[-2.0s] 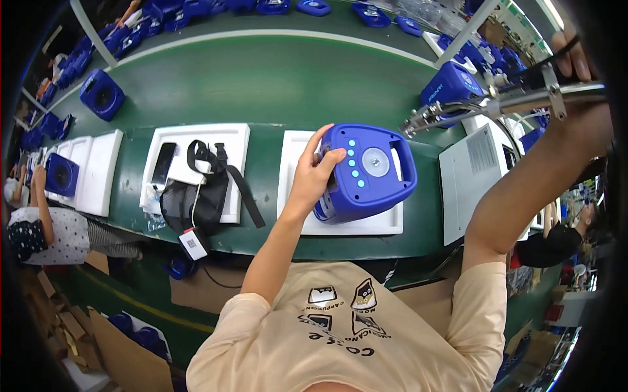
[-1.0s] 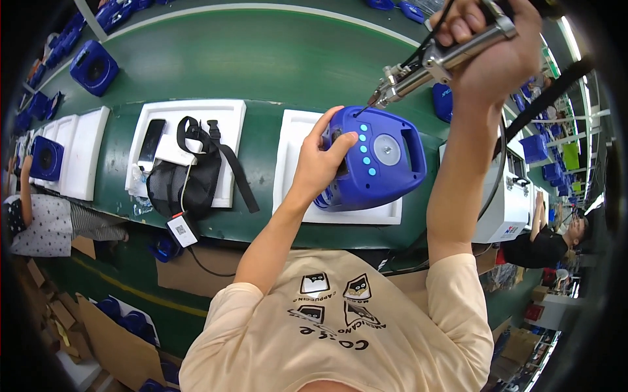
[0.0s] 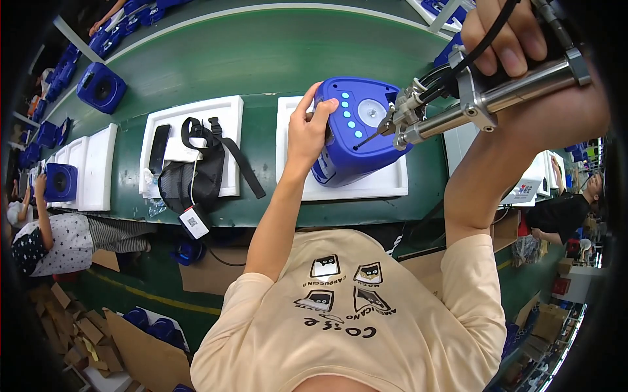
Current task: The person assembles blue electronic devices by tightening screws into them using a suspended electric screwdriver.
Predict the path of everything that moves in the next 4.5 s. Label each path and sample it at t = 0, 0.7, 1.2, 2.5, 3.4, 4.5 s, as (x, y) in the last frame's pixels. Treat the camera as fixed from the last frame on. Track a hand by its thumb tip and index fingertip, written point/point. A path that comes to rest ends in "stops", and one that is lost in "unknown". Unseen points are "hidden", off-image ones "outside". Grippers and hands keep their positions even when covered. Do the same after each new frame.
blue portable speaker: (359, 130) (360, 128) (363, 132) (363, 26) stops
suspended electric screwdriver: (500, 88) (481, 86) (516, 54) outside outside outside
left hand: (332, 100)/(324, 84) (333, 97)/(328, 82) (337, 106)/(322, 83) (343, 26)/(304, 31) (305, 113)/(300, 96) (306, 117)/(297, 98)

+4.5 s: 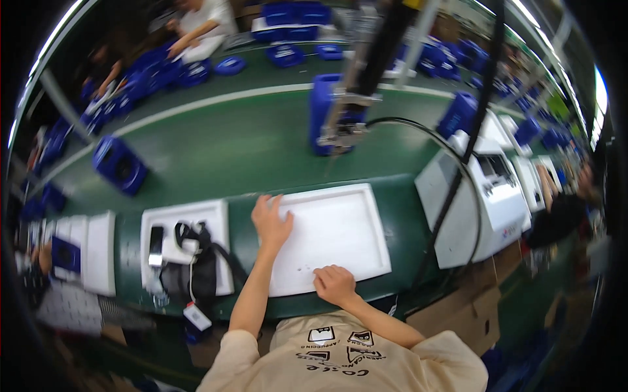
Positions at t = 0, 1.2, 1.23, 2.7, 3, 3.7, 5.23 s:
blue portable speaker: (121, 165) (125, 159) (125, 158) (337, 224) (352, 222) (349, 215) (349, 224)
suspended electric screwdriver: (365, 73) (365, 73) (365, 73) (439, 121) (433, 121) (409, 123) (458, 191)
left hand: (289, 212)/(278, 194) (112, 143)/(109, 173) (113, 142)/(110, 171) (291, 205)/(286, 172) (319, 202)/(309, 178) (313, 199)/(302, 177) (313, 196)/(302, 176)
right hand: (319, 275)/(318, 273) (331, 273)/(327, 272) (331, 273)/(328, 272) (479, 22)/(474, 26) unknown

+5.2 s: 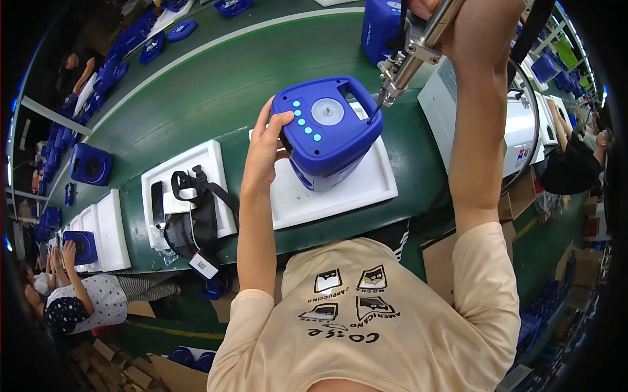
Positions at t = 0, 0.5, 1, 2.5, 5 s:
blue portable speaker: (327, 132) (327, 132) (334, 132) (332, 130) (314, 178)
suspended electric screwdriver: (427, 37) (432, 35) (289, 11) (386, 7) hidden
left hand: (289, 114)/(279, 100) (290, 113)/(280, 98) (293, 115)/(282, 98) (292, 115)/(282, 99) (273, 174)/(257, 139)

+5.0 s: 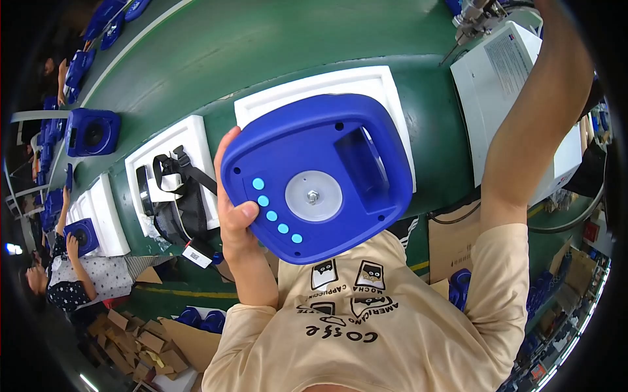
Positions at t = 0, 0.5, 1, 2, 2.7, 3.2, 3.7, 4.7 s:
blue portable speaker: (316, 178) (332, 181) (361, 160) outside outside stops
blue portable speaker: (93, 132) (93, 132) (93, 132) (93, 132) (96, 119) (104, 111) (118, 88) (328, 125)
suspended electric screwdriver: hidden hidden outside hidden (533, 6) hidden hidden hidden
left hand: (255, 201)/(238, 129) (265, 216)/(245, 138) (288, 209)/(259, 131) outside (96, 109)/(94, 135) (82, 108)/(91, 133) (80, 120)/(92, 112) (270, 112)/(261, 72)

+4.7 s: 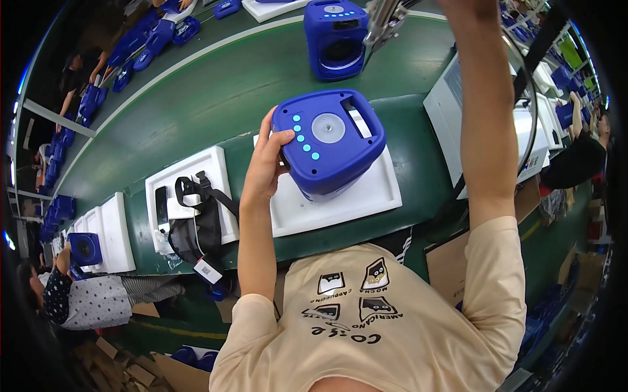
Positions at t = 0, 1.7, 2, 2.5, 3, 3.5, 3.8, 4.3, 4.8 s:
blue portable speaker: (328, 143) (319, 150) (320, 151) (321, 151) (295, 157) (268, 153) (267, 150) (270, 157) (280, 173)
suspended electric screwdriver: (385, 18) (436, 42) (438, 46) (446, 58) (399, 3) (251, 28) (253, 29) (250, 36) (353, 24)

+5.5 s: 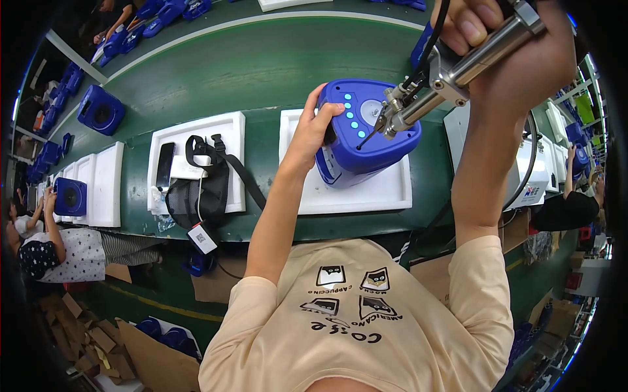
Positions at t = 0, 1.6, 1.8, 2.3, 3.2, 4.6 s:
blue portable speaker: (366, 131) (344, 173) (343, 176) (340, 166) (367, 29) (340, 20)
suspended electric screwdriver: (476, 61) hidden hidden (453, 43) (482, 52) outside
left hand: (342, 104)/(331, 87) (309, 201)/(279, 148) (307, 205)/(280, 149) (305, 190)/(277, 140) (293, 14)/(274, 21) (310, 136)/(301, 113)

